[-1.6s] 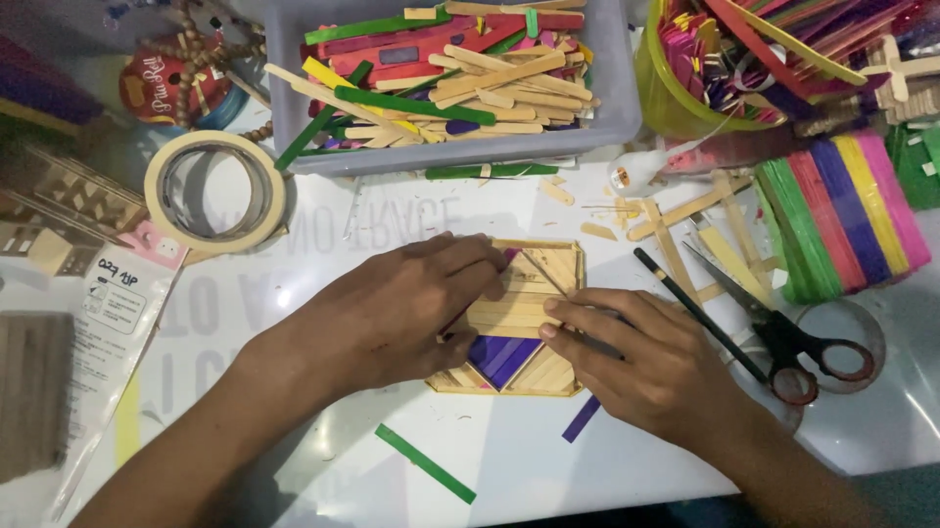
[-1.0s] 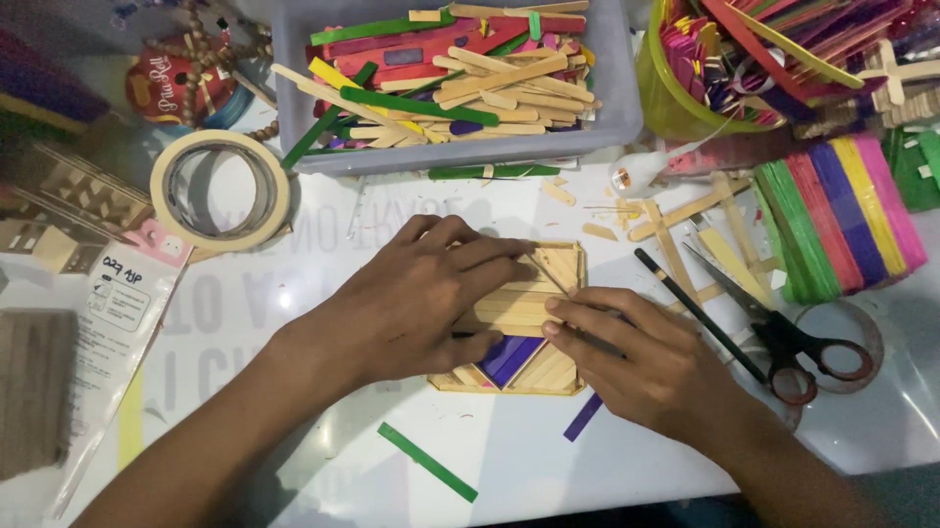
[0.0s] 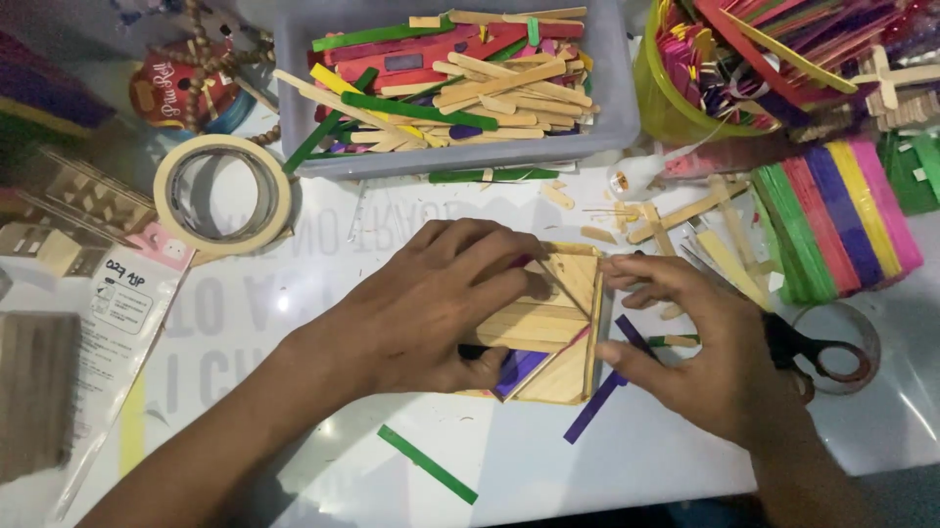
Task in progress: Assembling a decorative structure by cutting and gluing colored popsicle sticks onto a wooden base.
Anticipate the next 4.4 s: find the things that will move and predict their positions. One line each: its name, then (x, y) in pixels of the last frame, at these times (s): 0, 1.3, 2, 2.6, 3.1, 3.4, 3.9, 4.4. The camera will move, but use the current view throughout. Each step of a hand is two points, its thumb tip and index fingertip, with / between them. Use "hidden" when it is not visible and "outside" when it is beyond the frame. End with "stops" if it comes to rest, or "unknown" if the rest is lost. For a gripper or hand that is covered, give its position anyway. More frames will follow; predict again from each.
square popsicle-stick base with purple and pink pattern: (526, 321) (555, 335) (544, 368) (548, 373) (540, 388) (543, 374) (543, 364) (536, 360)
white glue bottle with thin nozzle: (636, 173) (636, 173) (636, 173) (636, 173) (636, 173) (636, 173) (649, 171) (771, 269)
left hand: (502, 350)/(537, 287) (533, 340)/(557, 254) (532, 413)/(581, 247) (497, 386)/(562, 220) (479, 390)/(566, 229) (498, 385)/(560, 218) (498, 370)/(556, 212) (493, 355)/(556, 218)
right hand: (605, 345)/(621, 259) (599, 356)/(610, 310) (589, 385)/(584, 333) (752, 331)/(755, 265) (647, 242)/(680, 163) (618, 224)/(652, 190) (631, 187)/(651, 181) (734, 296)/(732, 237)

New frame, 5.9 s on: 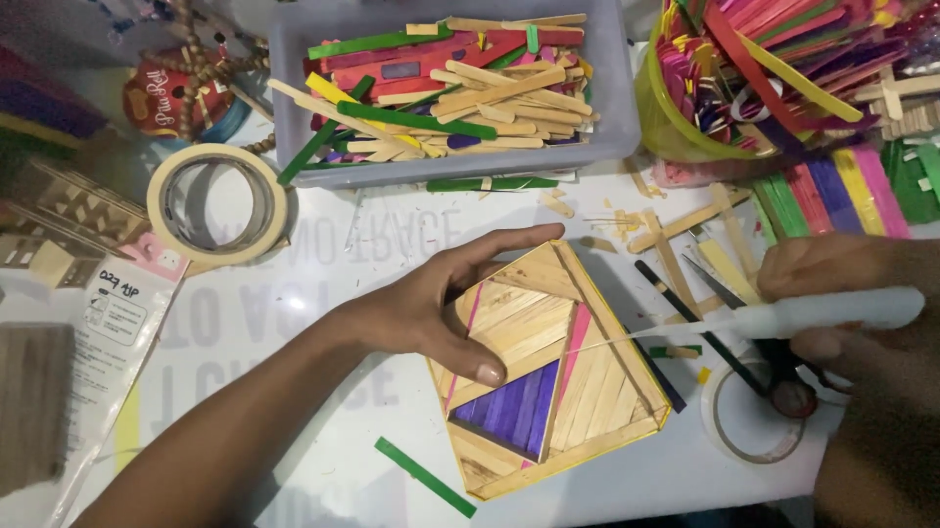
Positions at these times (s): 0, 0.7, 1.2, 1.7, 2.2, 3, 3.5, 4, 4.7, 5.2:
square popsicle-stick base with purple and pink pattern: (540, 370) (544, 368) (558, 344) (549, 287) (555, 291) stops
white glue bottle with thin nozzle: (830, 312) (844, 338) (863, 306) (924, 190) outside (917, 214) (890, 218) (866, 221) (860, 228) (860, 225)
left hand: (496, 371)/(560, 233) (499, 370)/(562, 233) (510, 355)/(557, 203) (513, 304)/(522, 145) (522, 301)/(544, 151) stops
right hand: (788, 328)/(798, 307) (787, 344)/(803, 353) (857, 339)/(863, 319) outside/(884, 217) outside/(874, 166) (893, 218)/(833, 212) (883, 245)/(825, 212) (854, 243)/(803, 214) (845, 242)/(797, 213) (841, 239)/(795, 219)

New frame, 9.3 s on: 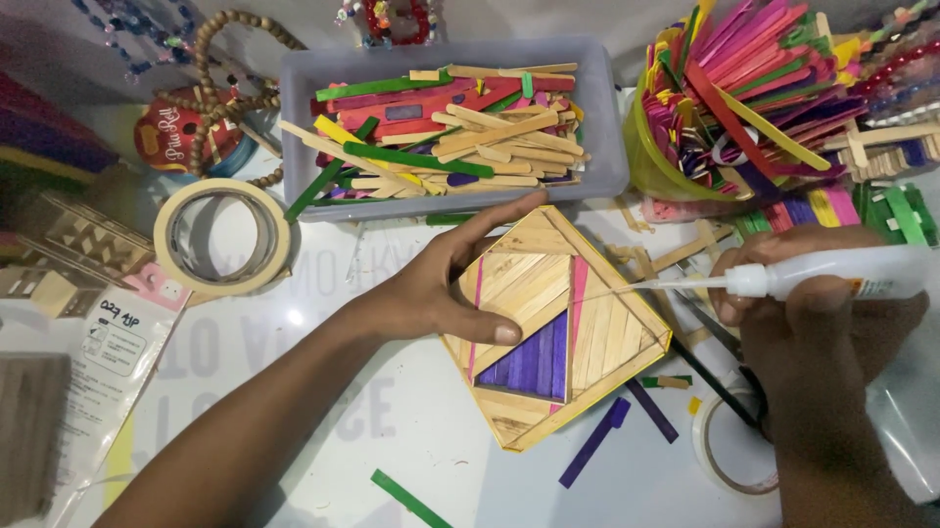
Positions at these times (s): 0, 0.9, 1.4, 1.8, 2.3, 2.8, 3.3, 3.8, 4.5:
square popsicle-stick base with purple and pink pattern: (551, 327) (550, 326) (550, 326) (551, 326) (551, 327) (582, 326) (567, 272) (607, 285) (667, 348)
white glue bottle with thin nozzle: (833, 274) (836, 268) (834, 272) (834, 276) (835, 276) (870, 260) (787, 255) (773, 259) (797, 250)
left hand: (514, 333)/(543, 198) (514, 334)/(542, 198) (515, 332)/(542, 198) (515, 334)/(544, 200) (515, 336)/(543, 200) (543, 336)/(533, 174) (556, 285)/(480, 150) (524, 256)/(507, 175) (557, 406)/(632, 318)
right hand: (807, 279)/(773, 259) (809, 275)/(776, 248) (820, 271)/(756, 279) (809, 270)/(780, 264) (819, 283)/(777, 264) (871, 252)/(814, 244) (768, 262)/(801, 224) (780, 261)/(794, 218) (822, 258)/(789, 218)

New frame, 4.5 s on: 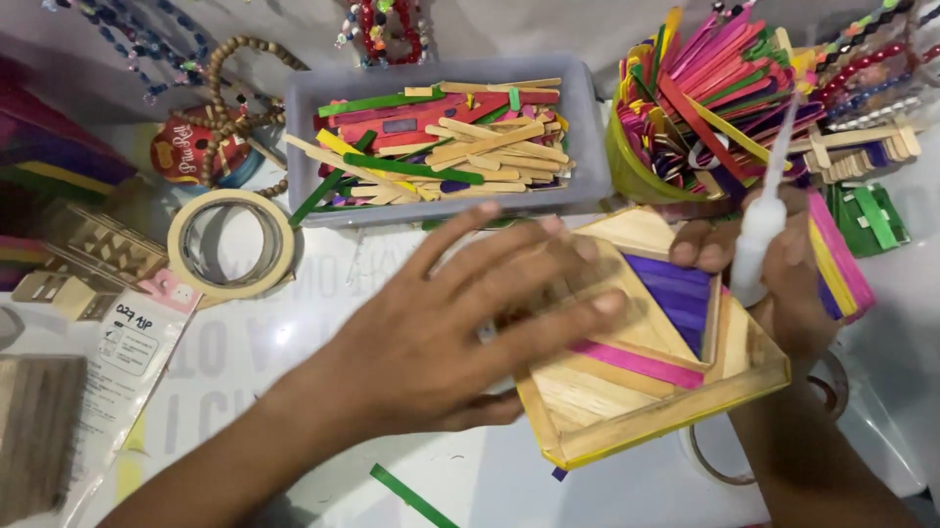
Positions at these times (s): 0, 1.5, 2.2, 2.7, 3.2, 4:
square popsicle-stick base with purple and pink pattern: (639, 334) (535, 332) (531, 333) (528, 337) stops
white glue bottle with thin nozzle: (758, 242) (842, 220) (814, 237) (818, 256) (818, 262) (820, 264)
left hand: (539, 392)/(599, 302) (511, 306)/(543, 292) (506, 310)/(539, 293) (506, 317)/(534, 299) stops
right hand: (780, 249)/(749, 213) (850, 234)/(808, 213) (785, 245)/(760, 239) (785, 272)/(751, 284) (779, 279)/(753, 268) (777, 280)/(747, 268)

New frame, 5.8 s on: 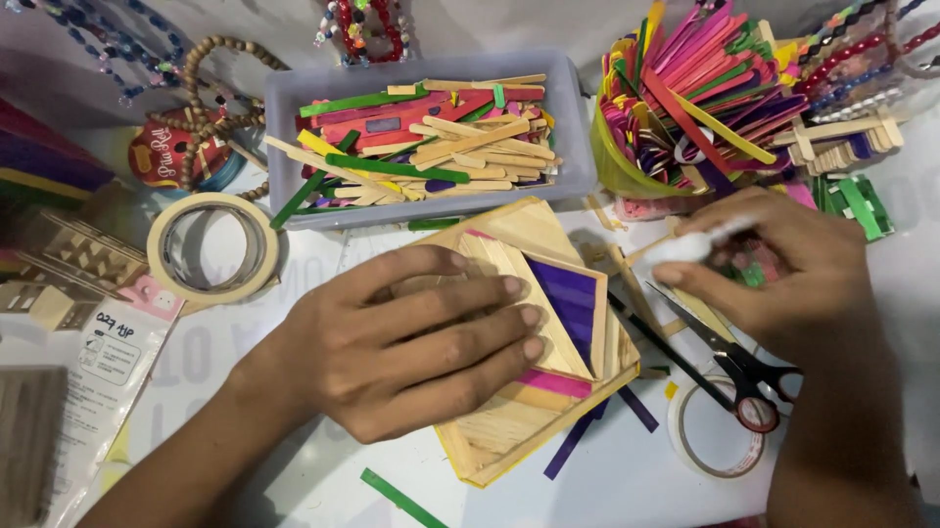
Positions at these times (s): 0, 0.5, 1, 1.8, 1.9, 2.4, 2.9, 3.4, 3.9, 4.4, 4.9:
square popsicle-stick base with purple and pink pattern: (517, 340) (511, 331) (510, 335) (467, 346) (460, 349) (445, 344) stops
white glue bottle with thin nozzle: (680, 252) (649, 235) stops
plain wooden popsicle stick: hidden hidden hidden hidden hidden hidden hidden hidden hidden (500, 248) (552, 262)
left hand: (511, 365)/(535, 346) (496, 354)/(522, 345) (484, 363)/(497, 375) (450, 368)/(461, 374) (439, 370)/(455, 374) (351, 366)/(410, 316) (419, 186)/(428, 169) (459, 130)/(459, 103) (388, 110)/(415, 108) (420, 286)/(425, 287) (504, 355)/(503, 317)
right hand: (654, 274)/(682, 239) (654, 244)/(690, 250) (663, 244)/(688, 248) (671, 243)/(677, 237) (671, 243)/(681, 238) (696, 262)/(699, 245) (642, 340)/(665, 342) (644, 342)/(661, 331) (684, 342)/(697, 307) (744, 414)/(726, 362) (758, 413)/(747, 337)

